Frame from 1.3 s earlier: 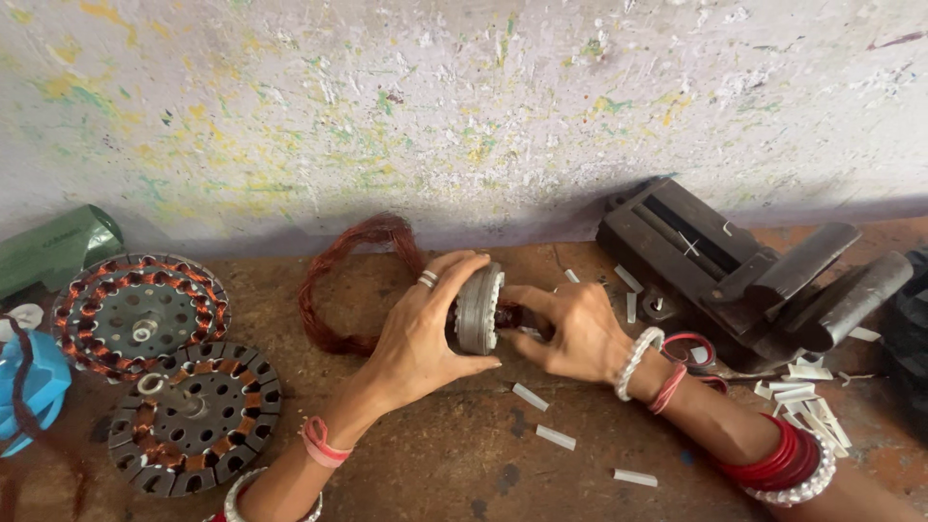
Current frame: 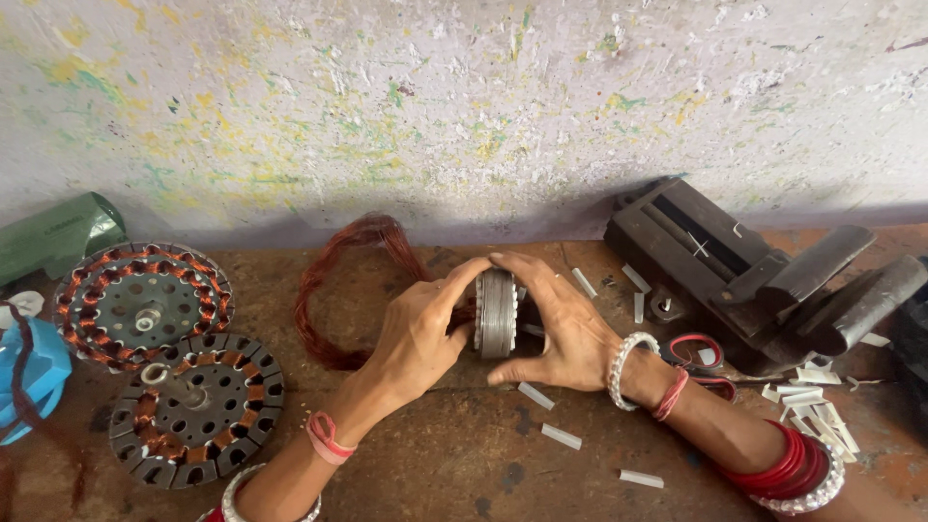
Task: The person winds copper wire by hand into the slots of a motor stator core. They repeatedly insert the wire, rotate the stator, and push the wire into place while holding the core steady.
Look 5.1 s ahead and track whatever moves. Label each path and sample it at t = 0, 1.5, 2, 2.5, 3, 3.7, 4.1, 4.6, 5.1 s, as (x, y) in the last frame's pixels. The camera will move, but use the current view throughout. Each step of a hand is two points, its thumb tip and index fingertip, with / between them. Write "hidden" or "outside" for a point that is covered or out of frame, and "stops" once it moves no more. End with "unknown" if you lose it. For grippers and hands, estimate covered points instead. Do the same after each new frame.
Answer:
grey metal stator core with white slot liners: (496, 313) (510, 303) (491, 308) (495, 290) (488, 298) stops
looped coil of copper wire: (402, 249) (397, 244) (413, 215) (422, 213) (420, 213) (417, 210) (421, 209) (420, 207) (429, 213)
left hand: (467, 327)/(484, 258) (472, 305)/(481, 257) (449, 300)/(459, 252) (503, 341)/(483, 248) (502, 352)/(481, 246) (503, 345)/(484, 245) (501, 345)/(486, 244) (505, 347)/(487, 245) (494, 355)/(476, 257)
right hand: (492, 385)/(497, 252) (512, 360)/(515, 254) (494, 367)/(497, 260) (504, 342)/(539, 277) (514, 344)/(524, 324) (514, 345)/(518, 323) (514, 345)/(517, 320) (520, 347)/(525, 320) (532, 340)/(530, 310)

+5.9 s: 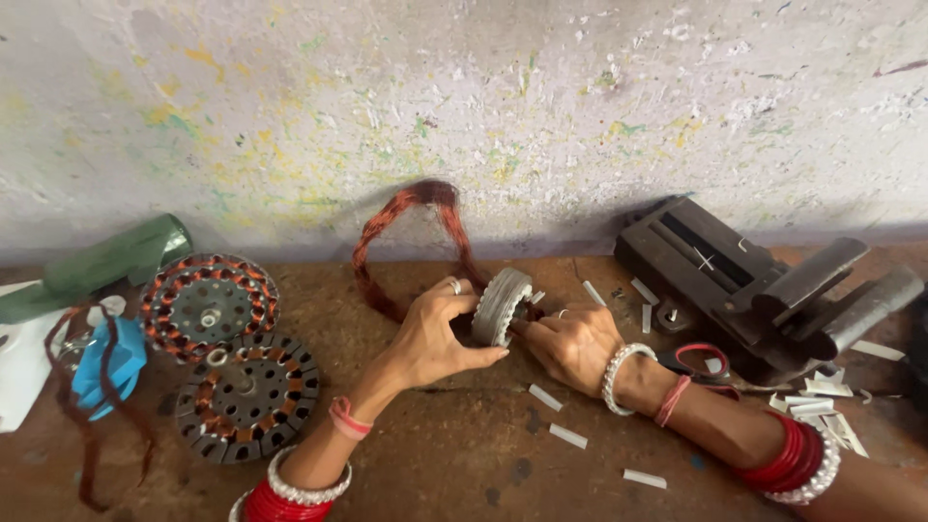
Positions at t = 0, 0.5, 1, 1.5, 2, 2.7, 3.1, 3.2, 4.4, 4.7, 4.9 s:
looped coil of copper wire: (452, 225) (450, 221) (446, 223) (439, 218) (432, 222) (434, 213) (442, 210) (440, 210) (455, 211) (447, 209) (444, 206)
left hand: (500, 353)/(490, 317) (498, 361)/(489, 313) (501, 362)/(515, 286) (500, 347)/(502, 270) (500, 364)/(509, 279) (497, 344)/(492, 251) (502, 346)/(504, 260) (501, 345)/(504, 260) (503, 337)/(516, 256) stops
right hand: (535, 343)/(533, 334) (532, 334)/(529, 310) (529, 338)/(526, 329) (537, 334)/(520, 316) (531, 345)/(520, 331) (533, 327)/(522, 302) (538, 325)/(532, 312) (541, 331)/(533, 315) (558, 307)/(538, 290) stops

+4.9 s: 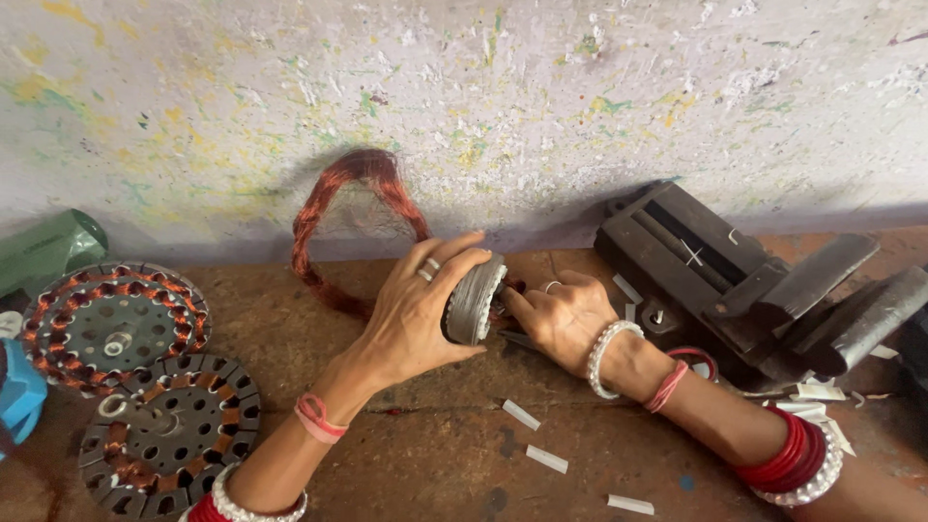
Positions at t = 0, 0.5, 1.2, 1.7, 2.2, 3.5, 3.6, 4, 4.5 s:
looped coil of copper wire: (402, 200) (403, 210) (400, 209) (389, 219) stops
right hand: (533, 314)/(514, 293) (536, 310)/(520, 299) (525, 322)/(541, 329) (509, 343)/(505, 306) (495, 327)/(504, 306) (488, 360)/(485, 335) (498, 356)/(490, 336) (510, 345)/(501, 309) (501, 346)/(494, 331)

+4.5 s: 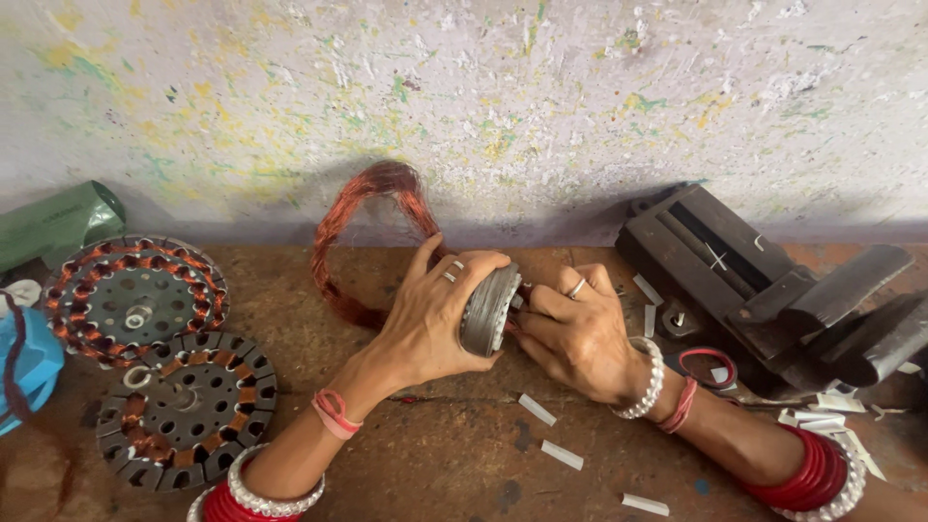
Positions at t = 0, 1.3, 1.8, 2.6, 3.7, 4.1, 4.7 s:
right hand: (519, 339)/(514, 323) (521, 328)/(523, 309) (517, 329)/(527, 315) (522, 344)/(520, 330) (538, 331)/(516, 301) (530, 328)/(515, 292) (522, 327)/(525, 300)

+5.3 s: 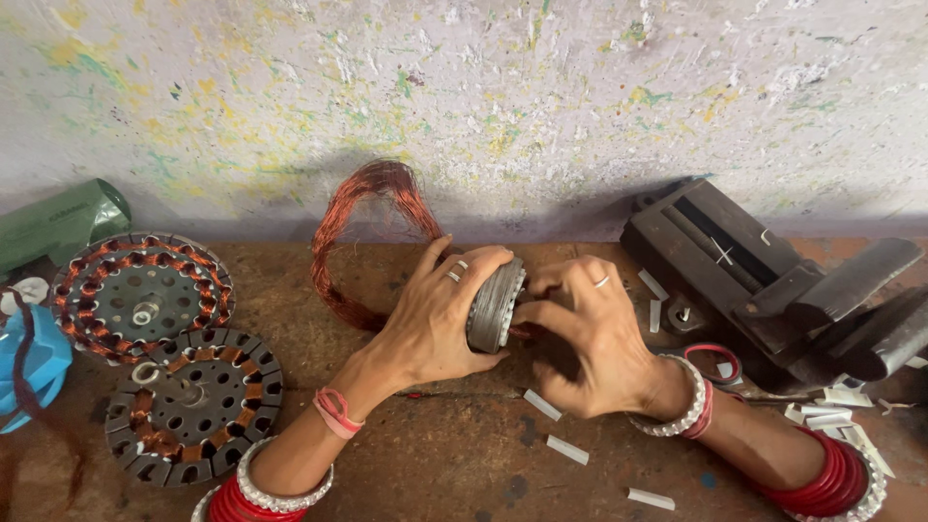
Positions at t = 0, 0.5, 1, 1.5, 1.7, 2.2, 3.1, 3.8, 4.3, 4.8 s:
grey metal stator core with white slot liners: (494, 304) (495, 305) (496, 308) (496, 308) (495, 307) (498, 311) (501, 313) (501, 301) (540, 289) (540, 284)
left hand: (502, 359)/(507, 253) (503, 354)/(508, 253) (501, 359)/(510, 260) (502, 356)/(507, 257) (501, 356)/(506, 258) (503, 360)/(511, 265) (509, 368)/(512, 261) (517, 363)/(501, 241) (484, 318)/(482, 260) (478, 300)/(486, 262)
right hand: (549, 368)/(531, 319) (518, 325)/(522, 300) (524, 333)/(525, 312) (532, 342)/(532, 299) (540, 333)/(525, 299) (527, 335)/(528, 303) (523, 329)/(527, 306) (545, 327)/(545, 280) (552, 324)/(545, 244) (551, 326)/(547, 228)

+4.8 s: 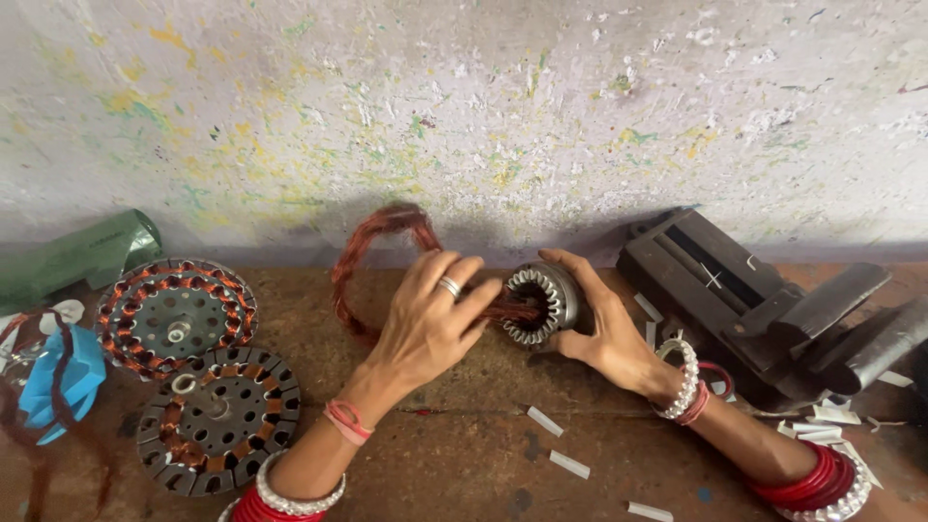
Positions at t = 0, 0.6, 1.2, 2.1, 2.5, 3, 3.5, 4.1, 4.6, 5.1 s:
grey metal stator core with white slot liners: (541, 304) (531, 329) (537, 327) (539, 319) (539, 316) (538, 316) (538, 313) (532, 320) (528, 326) (530, 316)
looped coil of copper wire: (425, 236) (428, 225) (429, 229) (446, 220) (436, 230) (431, 228) (428, 232) (424, 237) (424, 241) (432, 236)
left hand: (484, 321)/(490, 285) (480, 307)/(480, 307) (500, 327)/(498, 329) (463, 301)/(477, 272) (468, 335)/(500, 287) (479, 309)/(487, 288) (507, 324)/(510, 322) (481, 314)/(489, 295) (498, 326)/(498, 326) (488, 317)/(486, 326)
right hand: (552, 344)/(547, 254) (523, 384)/(522, 281) (530, 375)/(530, 280) (521, 371)/(537, 268) (519, 365)/(540, 267) (522, 370)/(533, 268) (522, 368)/(534, 265) (521, 372)/(528, 267) (525, 379)/(524, 274) (517, 366)/(532, 267)

